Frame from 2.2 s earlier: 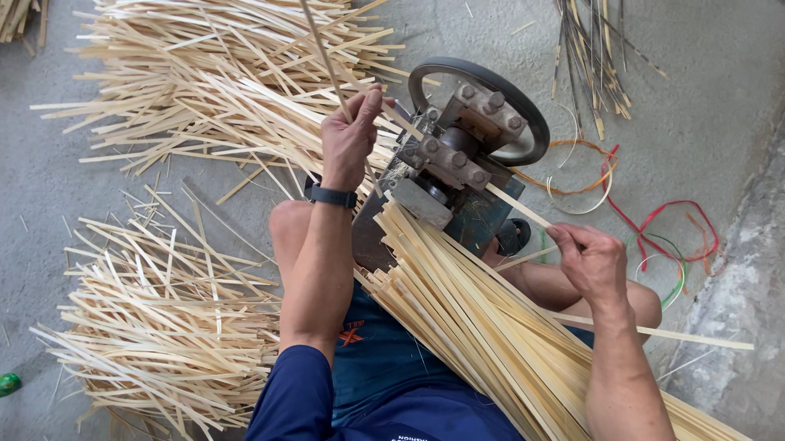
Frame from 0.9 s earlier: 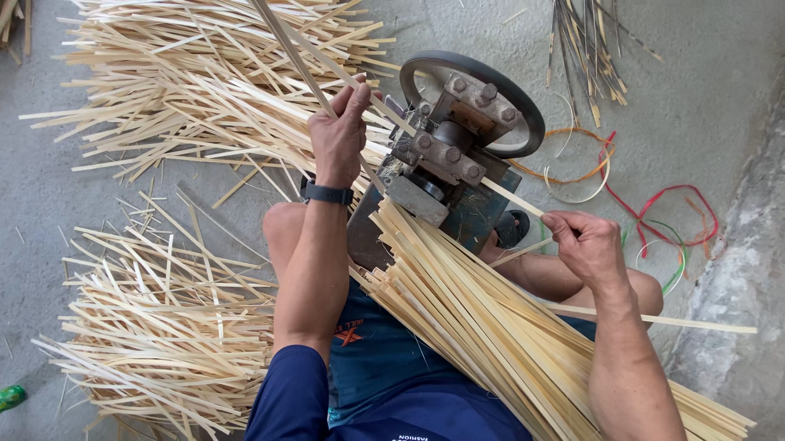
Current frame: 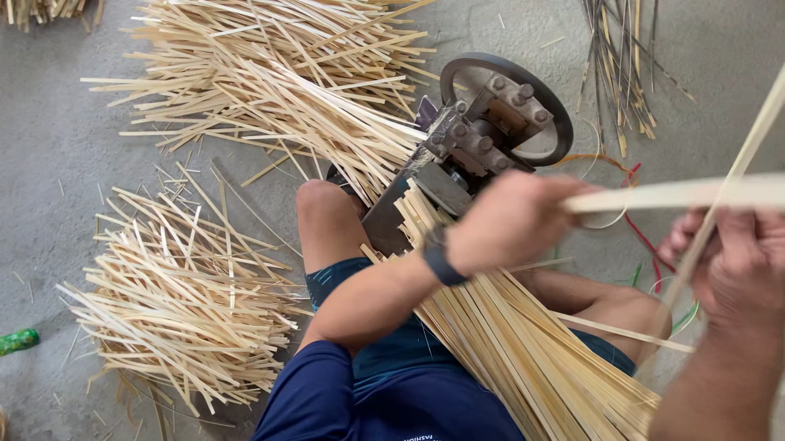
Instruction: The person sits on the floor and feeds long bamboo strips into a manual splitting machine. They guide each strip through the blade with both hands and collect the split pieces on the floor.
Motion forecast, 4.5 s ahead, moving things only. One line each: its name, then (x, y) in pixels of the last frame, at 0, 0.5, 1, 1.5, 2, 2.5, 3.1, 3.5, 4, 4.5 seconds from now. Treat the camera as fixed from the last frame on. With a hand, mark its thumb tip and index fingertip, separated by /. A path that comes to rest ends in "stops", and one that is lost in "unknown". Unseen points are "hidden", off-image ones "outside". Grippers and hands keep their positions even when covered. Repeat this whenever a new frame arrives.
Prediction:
bunch of split bamboo strips: (675, 194) (343, 59) (377, 67) (325, 25) (507, 131) (261, 140) (292, 116) (332, 81) (377, 70) (377, 85)
thin bamboo strip: (726, 190) (649, 293) (467, 149) (375, 65) (584, 198) (539, 228) (298, 72) hidden hidden hidden
long bamboo strip: hidden hidden hidden hidden hidden hidden (548, 306) (635, 302) (606, 266) (422, 111)
long bamboo strip: (638, 337) (638, 337) (638, 337) (638, 337) (638, 337) (638, 337) (638, 337) (638, 337) (638, 337) (668, 360)
left hand: (578, 205)/(606, 188) (387, 74)/(399, 86) (418, 87)/(424, 78) (364, 18)/(387, 10) (458, 271)/(465, 287) (324, 265)/(356, 277) (299, 103)/(311, 115) (356, 104)/(366, 107) (423, 99)/(425, 101) (405, 80)/(415, 77)
right hand: (729, 202)/(697, 218) (610, 265)/(603, 261) (574, 245)/(574, 243) (566, 258)/(569, 245) (646, 169)/(611, 179) (755, 204)/(725, 200) (540, 304)/(538, 298) (617, 288)/(620, 283) (578, 251)/(583, 244) (574, 334)/(574, 326)

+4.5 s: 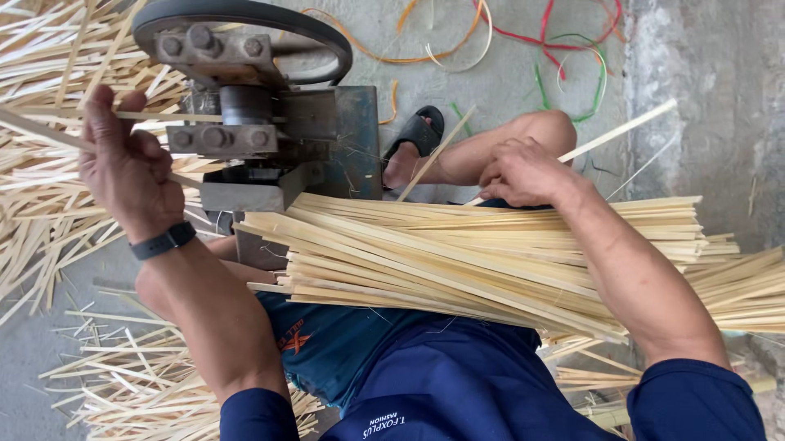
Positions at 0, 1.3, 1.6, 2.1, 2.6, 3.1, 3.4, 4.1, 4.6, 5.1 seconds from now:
bunch of split bamboo strips: (67, 138) (25, 141) (36, 139) (10, 167) (41, 169) (55, 214) (65, 219) (15, 127) (22, 122) (4, 155)
long bamboo strip: (570, 156) (461, 132) (240, 138) outside hidden hidden hidden hidden hidden hidden
long bamboo strip: (435, 154) (435, 154) (435, 154) (435, 154) (435, 154) (415, 120) (451, 110) (522, 127) (162, 195) outside
left hand: (88, 108)/(103, 90) (113, 122)/(133, 111) (122, 124)/(134, 104) (81, 135)/(92, 119) (89, 153)/(104, 143) (96, 195)/(114, 187) (99, 194)/(115, 184) (94, 158)/(136, 171) (139, 129)/(149, 113) (79, 138)/(100, 120)
right hand: (486, 191)/(484, 181) (469, 136)/(467, 120) (442, 160)/(431, 137) (465, 184)/(437, 174) (437, 164)/(422, 157) (403, 171)/(403, 170) (422, 168)/(419, 169) (527, 127)/(528, 116) (444, 146)/(446, 130) (475, 204)/(472, 198)

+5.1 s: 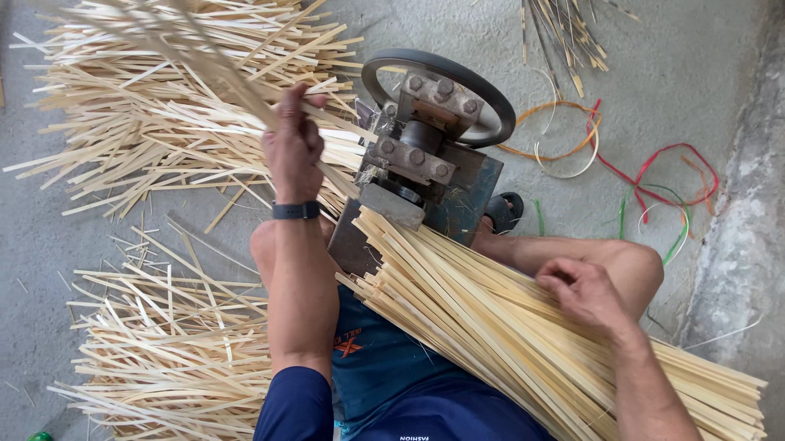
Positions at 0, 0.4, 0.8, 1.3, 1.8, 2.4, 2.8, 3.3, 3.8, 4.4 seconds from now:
bunch of split bamboo strips: (233, 83) (182, 83) (228, 87) (254, 78) (188, 100) (260, 83) (224, 83) (561, 163) (178, 107) (278, 80)
long bamboo strip: (564, 294) (588, 264) (608, 230) (412, 153) hidden hidden hidden hidden hidden hidden
long bamboo strip: hidden (553, 286) (553, 286) (553, 286) (608, 258) (420, 157) (282, 90) hidden hidden hidden
thin bamboo strip: hidden hidden hidden hidden hidden hidden hidden (620, 152) (615, 219) (402, 137)
left hand: (288, 94)/(304, 89) (237, 98)/(266, 94) (283, 102)/(308, 113) (321, 104)/(333, 102) (249, 100)/(269, 101) (329, 106)/(338, 106) (281, 78)/(288, 67) (520, 214)/(520, 221) (234, 97)/(265, 94) (316, 91)/(345, 86)
right hand: (541, 281)/(539, 275) (567, 261)/(564, 252) (575, 222)/(582, 213) (543, 240)/(547, 226) (595, 259)/(595, 247) (559, 219)/(560, 209) (548, 219)/(552, 209) (602, 107)/(580, 97) (628, 216)/(622, 214) (555, 219)/(554, 211)

